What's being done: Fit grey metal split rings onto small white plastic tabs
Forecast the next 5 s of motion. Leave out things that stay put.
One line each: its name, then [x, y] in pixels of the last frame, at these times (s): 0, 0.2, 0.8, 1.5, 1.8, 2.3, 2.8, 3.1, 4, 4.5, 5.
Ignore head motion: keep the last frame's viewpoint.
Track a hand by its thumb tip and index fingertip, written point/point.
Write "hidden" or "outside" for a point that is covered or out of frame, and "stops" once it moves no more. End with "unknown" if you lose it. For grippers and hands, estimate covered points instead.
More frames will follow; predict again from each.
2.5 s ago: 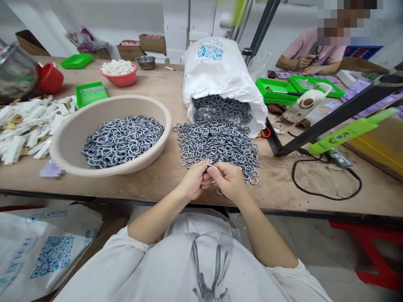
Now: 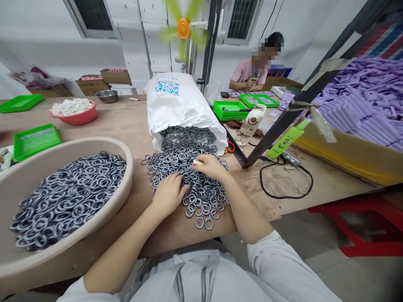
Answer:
small cream-handled blade tool: [198, 162] [185, 170] [181, 176] [182, 173] [181, 175] stops
left hand: [186, 186]/[185, 177] [178, 177]/[179, 179] [176, 176]/[177, 183] [177, 177]/[175, 183] [176, 177]/[175, 184] stops
right hand: [192, 167]/[194, 167] [177, 175]/[180, 175] [171, 184]/[171, 178] [173, 179]/[173, 178] [172, 183]/[172, 176] [173, 181]/[176, 180] [172, 182]/[176, 180] [172, 182]/[179, 182] [172, 186]/[175, 180] stops

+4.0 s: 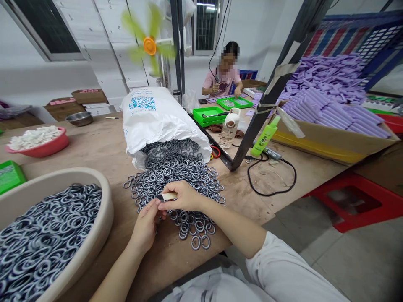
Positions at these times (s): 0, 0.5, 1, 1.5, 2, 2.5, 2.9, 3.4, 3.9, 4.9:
left hand: [163, 200]/[162, 208] [162, 200]/[163, 208] [163, 200]/[163, 208] [163, 201]/[163, 208] [164, 201]/[164, 208] [162, 198]/[163, 203] [153, 193]/[157, 204] [153, 194]/[156, 206] [156, 196]/[157, 208] [162, 200]/[162, 210]
right hand: [158, 210]/[162, 202] [158, 209]/[162, 202] [158, 209]/[163, 203] [158, 209]/[163, 202] [158, 210]/[163, 202] [156, 203]/[164, 200] [158, 198]/[168, 201] [156, 204]/[167, 205] [157, 196]/[169, 201] [152, 199]/[165, 200]

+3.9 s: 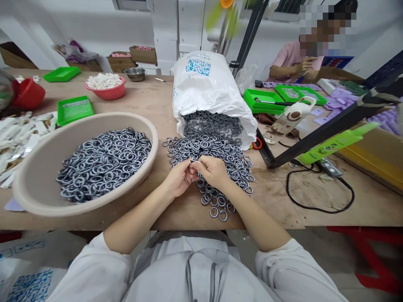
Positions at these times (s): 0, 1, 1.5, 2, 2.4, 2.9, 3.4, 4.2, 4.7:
small cream-handled blade tool: [196, 163] [203, 159] [203, 148] [212, 147] [211, 165] [205, 162] [198, 167] [206, 160] [216, 138]
bunch of grey rings: [191, 164] [196, 167] [198, 170] hidden hidden hidden hidden hidden hidden
left hand: [196, 159]/[193, 169] [202, 163]/[196, 173] [200, 167]/[199, 171] [156, 159]/[159, 149] [203, 160]/[200, 172] [196, 157]/[193, 171] [196, 155]/[189, 172] [205, 165]/[198, 178] unknown
right hand: [195, 159]/[201, 168] [193, 160]/[200, 166] [203, 149]/[203, 147] [203, 148]/[203, 156] [204, 161]/[204, 170] [198, 162]/[202, 169] [194, 168]/[200, 176] [194, 159]/[201, 168] [211, 140]/[214, 143]

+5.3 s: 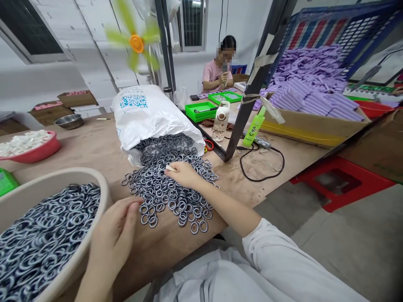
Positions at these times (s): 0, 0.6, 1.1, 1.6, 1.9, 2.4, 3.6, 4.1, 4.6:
small cream-handled blade tool: [170, 168] [166, 184] [166, 185] [167, 185] [167, 186] [168, 183] [164, 188] [163, 188] [164, 199]
bunch of grey rings: hidden [160, 192] [160, 193] [161, 195] [161, 197] [163, 196] [157, 190] [156, 193] [160, 201]
left hand: [136, 207]/[141, 200] [162, 191]/[163, 190] [161, 193]/[162, 192] [165, 198]/[161, 191] [163, 197]/[159, 192] [162, 195]/[160, 192] [157, 193]/[156, 187] [157, 191]/[161, 197] [162, 199]/[167, 198]
right hand: [165, 171]/[172, 177] [158, 188]/[169, 193] [159, 189]/[168, 194] [158, 190]/[171, 192] [158, 192]/[169, 195] [159, 186]/[171, 191] [155, 195]/[167, 197] [152, 198]/[166, 198] [155, 212]/[158, 198]

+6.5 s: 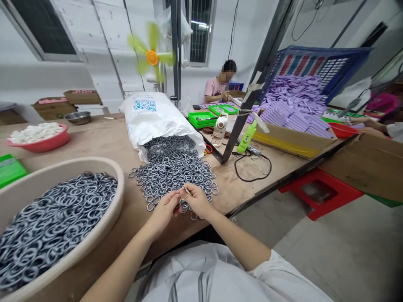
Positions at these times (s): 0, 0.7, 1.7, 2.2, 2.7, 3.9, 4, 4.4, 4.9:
small cream-handled blade tool: [187, 191] [182, 190] [186, 189] [182, 194] [178, 194] [179, 194] [179, 194] [179, 195] [179, 190]
bunch of grey rings: [181, 199] [175, 192] [175, 193] [173, 191] [170, 194] [171, 196] [171, 197] [171, 197] [171, 191]
left hand: [183, 194]/[184, 201] [173, 191]/[172, 195] [174, 195]/[174, 193] [172, 194]/[171, 194] [172, 193]/[168, 193] [171, 196]/[173, 194] [170, 197]/[172, 195] [173, 195]/[176, 195] [171, 194]/[174, 193]
right hand: [179, 192]/[182, 197] [172, 195]/[177, 192] [176, 188]/[181, 195] [172, 197]/[174, 194] [168, 204]/[169, 192] [169, 205]/[167, 190] [169, 205]/[167, 191] [168, 207]/[168, 193] [167, 197]/[172, 196]

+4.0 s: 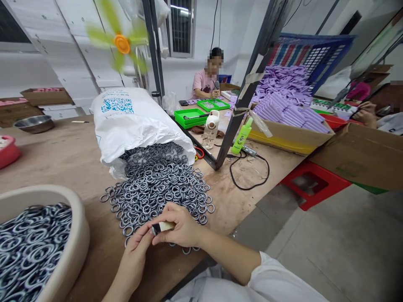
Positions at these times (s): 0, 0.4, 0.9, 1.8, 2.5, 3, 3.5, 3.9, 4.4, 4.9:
small cream-handled blade tool: [164, 226] [164, 227] [162, 223] [147, 225] [157, 215] [164, 194] [167, 184] [167, 187] [164, 190] [160, 200]
bunch of grey rings: [154, 230] [153, 231] [153, 224] [141, 230] [148, 225] [140, 246] hidden hidden hidden hidden
left hand: [153, 229]/[157, 221] [156, 228]/[162, 223] [153, 229]/[159, 220] [139, 227]/[141, 233] [147, 232]/[149, 238] [130, 250]/[138, 242] [104, 260]/[106, 225] [143, 233]/[140, 222] [144, 219]/[145, 210] [143, 207]/[146, 212]
right hand: [150, 247]/[147, 224] [149, 250]/[148, 227] [145, 241]/[154, 232] [143, 228]/[151, 230] [144, 226]/[149, 218] [154, 199]/[162, 198] [164, 189]/[166, 184] [166, 189]/[166, 188] [158, 195]/[163, 199] [147, 208]/[151, 207]

